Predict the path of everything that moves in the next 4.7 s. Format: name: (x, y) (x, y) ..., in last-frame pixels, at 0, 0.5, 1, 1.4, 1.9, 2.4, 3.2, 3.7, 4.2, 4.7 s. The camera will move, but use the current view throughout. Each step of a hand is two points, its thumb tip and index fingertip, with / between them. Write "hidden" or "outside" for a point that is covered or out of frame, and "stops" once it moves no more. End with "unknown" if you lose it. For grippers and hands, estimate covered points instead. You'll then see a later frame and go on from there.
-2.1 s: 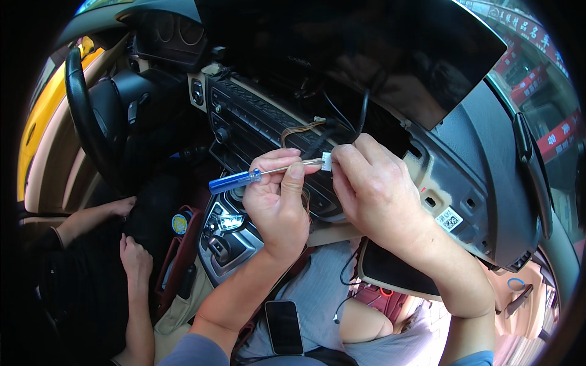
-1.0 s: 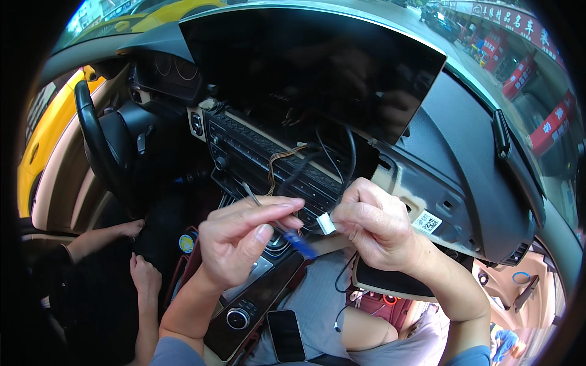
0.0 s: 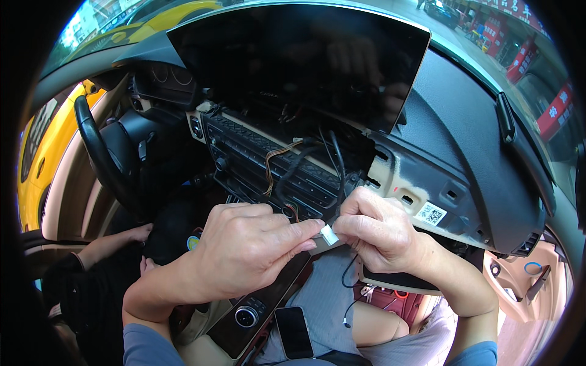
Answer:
blue-handled screwdriver: hidden hidden (287, 264) (280, 267) (279, 266) (276, 265) (335, 262) (366, 258) (337, 261) (327, 261)
thick black cable with white connector: (329, 235) (327, 235) (323, 236) (320, 237) (320, 237) (319, 237) (328, 228) (332, 241) (320, 253) (318, 254)
thin black wire with metal pins: (330, 156) (328, 155) (328, 154) (328, 158) (329, 157) (329, 157) (322, 164) (323, 177) (318, 187) (316, 187)
left hand: (310, 245)/(317, 224) (309, 245)/(317, 224) (324, 248)/(324, 217) (322, 251)/(318, 223) (321, 250)/(319, 223) (316, 249)/(321, 223) (332, 236)/(328, 214) (335, 252)/(327, 228) (323, 262)/(318, 245) (319, 262)/(317, 244)
right hand: (345, 232)/(336, 228) (346, 233)/(334, 228) (334, 237)/(332, 230) (331, 238)/(327, 229) (329, 237)/(329, 229) (331, 237)/(329, 229) (305, 265)/(313, 251) (362, 266)/(358, 254) (335, 274)/(338, 259) (330, 274)/(328, 258)

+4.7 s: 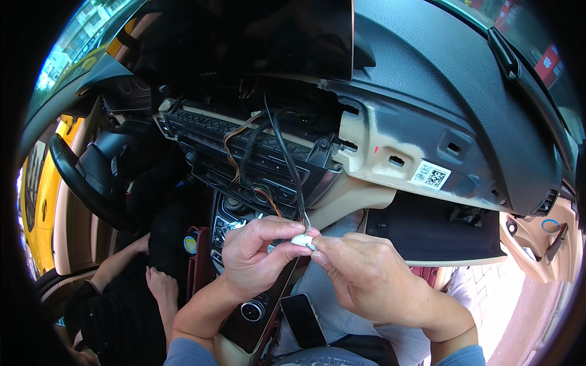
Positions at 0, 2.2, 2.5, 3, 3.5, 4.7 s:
blue-handled screwdriver: (311, 247) hidden (337, 219) (331, 248) (330, 250) (337, 261)
thick black cable with white connector: (301, 241) (301, 234) (294, 239) (283, 233) (275, 228) (260, 229)
thin black wire with metal pins: (287, 163) (282, 159) (281, 158) (277, 154) (289, 153) (281, 151)
left hand: (306, 248)/(298, 229) (303, 241)/(295, 227) (294, 249)/(290, 228) (278, 242)/(282, 216) (270, 237)/(273, 209) (265, 233)/(260, 218)
right hand: (317, 262)/(312, 244) (321, 238)/(318, 233) (305, 224)/(298, 229) (300, 212)/(291, 217) (306, 199)/(307, 211) (300, 214)/(299, 211)

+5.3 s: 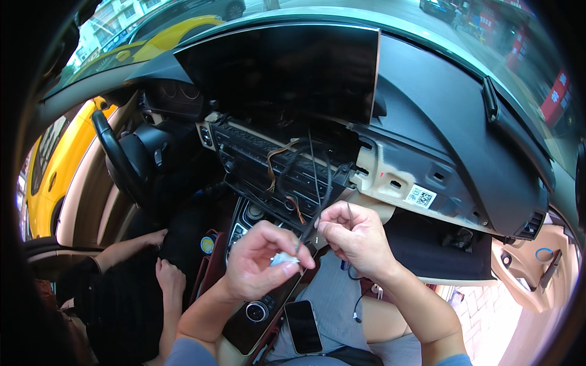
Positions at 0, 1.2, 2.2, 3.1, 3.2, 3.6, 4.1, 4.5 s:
blue-handled screwdriver: (345, 259) (332, 260) hidden (369, 335) stops
thick black cable with white connector: (283, 260) (263, 197) stops
thin black wire with metal pins: (315, 174) (311, 177) (268, 175) (286, 168) (297, 169) (323, 180) (318, 185) (316, 183)
black adapter cable with small white plugs: (357, 302) (357, 302) (357, 302) (384, 280) (383, 279) (394, 295) (351, 260) (324, 247)
left hand: (295, 265)/(287, 248) (302, 216)/(307, 213) (261, 190)/(267, 194) (245, 177)/(258, 171) (273, 185)/(282, 183) (318, 196)/(321, 202) (314, 208)/(315, 213) (313, 218)/(314, 218)
right hand: (318, 222)/(317, 222) (315, 220)/(310, 218) (359, 318)/(358, 312) (373, 280)/(370, 274) (370, 278)/(366, 272) (372, 291)/(367, 278) (357, 265)/(353, 253) (343, 251)/(339, 241)

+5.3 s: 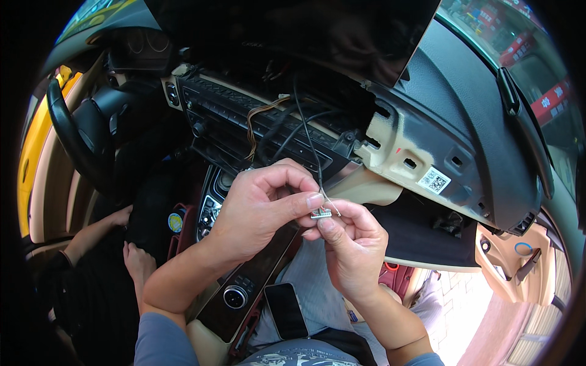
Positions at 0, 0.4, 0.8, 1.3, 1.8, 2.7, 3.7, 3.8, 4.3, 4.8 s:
thin black wire with metal pins: (311, 146) (309, 144) (310, 144) (307, 142) (307, 141) (305, 139) (299, 136) stops
black adapter cable with small white plugs: (321, 214) (320, 213) (316, 211) (316, 209) (317, 209) (315, 207) stops
left hand: (317, 197)/(318, 196) (316, 204)/(314, 199) (313, 202)/(313, 197) (308, 203)/(308, 199) (307, 204)/(305, 199) (304, 204)/(304, 199) (301, 202)/(300, 195) stops
right hand: (324, 221)/(321, 200) (321, 219)/(319, 199) (317, 217)/(317, 197) (314, 215)/(314, 196) (314, 216)/(313, 197) (311, 215)/(310, 197) (309, 211)/(311, 193) (309, 211)/(311, 194) (308, 212)/(308, 195) (306, 212)/(306, 196)

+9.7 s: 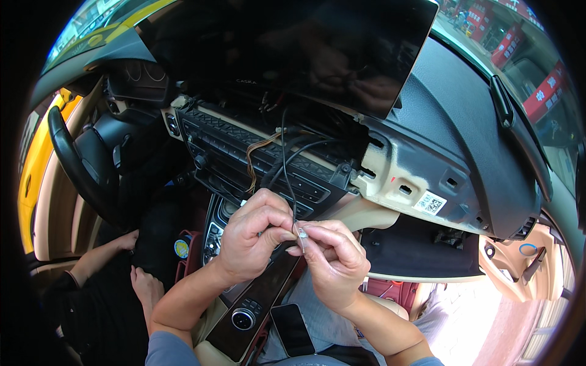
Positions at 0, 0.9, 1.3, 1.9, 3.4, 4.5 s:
thin black wire with metal pins: (285, 167) (278, 168) (274, 143) (272, 140) (275, 145) (277, 148)
black adapter cable with small white plugs: (302, 234) (302, 230) (305, 230) (312, 225) (311, 231) (312, 233)
left hand: (298, 234)/(291, 229) (293, 230)/(296, 222) (298, 217)/(306, 202) (302, 228)/(304, 217) (298, 231)/(305, 226) (307, 232)/(310, 226)
right hand: (300, 238)/(301, 227) (301, 237)/(302, 220) (311, 235)/(308, 217) (318, 232)/(311, 212) (309, 244)/(314, 215) (308, 243)/(314, 217)

